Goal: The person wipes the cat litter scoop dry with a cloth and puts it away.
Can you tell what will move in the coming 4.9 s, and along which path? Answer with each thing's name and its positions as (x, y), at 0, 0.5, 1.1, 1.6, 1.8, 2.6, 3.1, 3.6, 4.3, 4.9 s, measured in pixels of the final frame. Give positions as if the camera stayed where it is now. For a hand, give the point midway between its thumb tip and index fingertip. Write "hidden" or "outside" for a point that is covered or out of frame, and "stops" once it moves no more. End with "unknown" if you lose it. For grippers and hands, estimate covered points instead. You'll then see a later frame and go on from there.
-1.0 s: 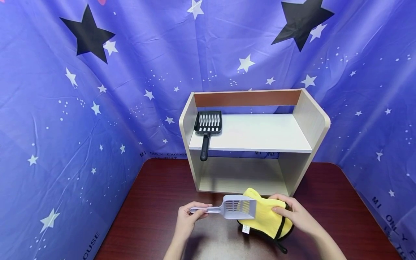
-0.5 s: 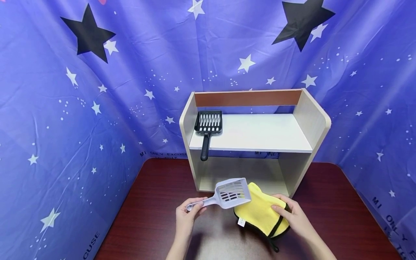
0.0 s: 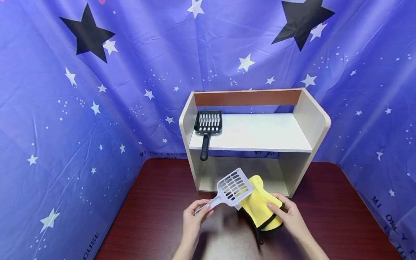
lavender litter scoop: (229, 191) (235, 195) (238, 196) (238, 196) (238, 196) (236, 194) (233, 192) (233, 192) (241, 197) (236, 192)
yellow cloth with black trim: (261, 206) (264, 202) (262, 198) (259, 199) (259, 200) (255, 207) (250, 212) (249, 218) (265, 198) (251, 214)
left hand: (212, 205) (224, 214) (234, 219) (238, 219) (238, 219) (236, 216) (235, 214) (234, 214) (240, 219) (237, 215)
right hand: (271, 201) (272, 198) (268, 198) (265, 201) (264, 203) (261, 208) (255, 214) (257, 214) (273, 196) (256, 212)

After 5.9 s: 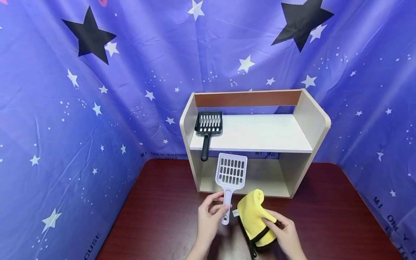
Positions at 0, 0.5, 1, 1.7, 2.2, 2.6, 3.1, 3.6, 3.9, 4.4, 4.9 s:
lavender litter scoop: (230, 178) (231, 170) (230, 160) (232, 150) (233, 143) (234, 137) (236, 134) (235, 131) stops
yellow cloth with black trim: (256, 220) (258, 224) (259, 225) (260, 226) (261, 226) (261, 227) (262, 227) (263, 228) (263, 228) (266, 227) hidden
left hand: (230, 201) (230, 193) (230, 182) (232, 171) (232, 163) (234, 156) (235, 149) stops
right hand: (266, 217) (268, 221) (269, 222) (269, 223) (271, 224) (271, 225) (272, 226) (273, 227) (273, 227) (278, 225) unknown

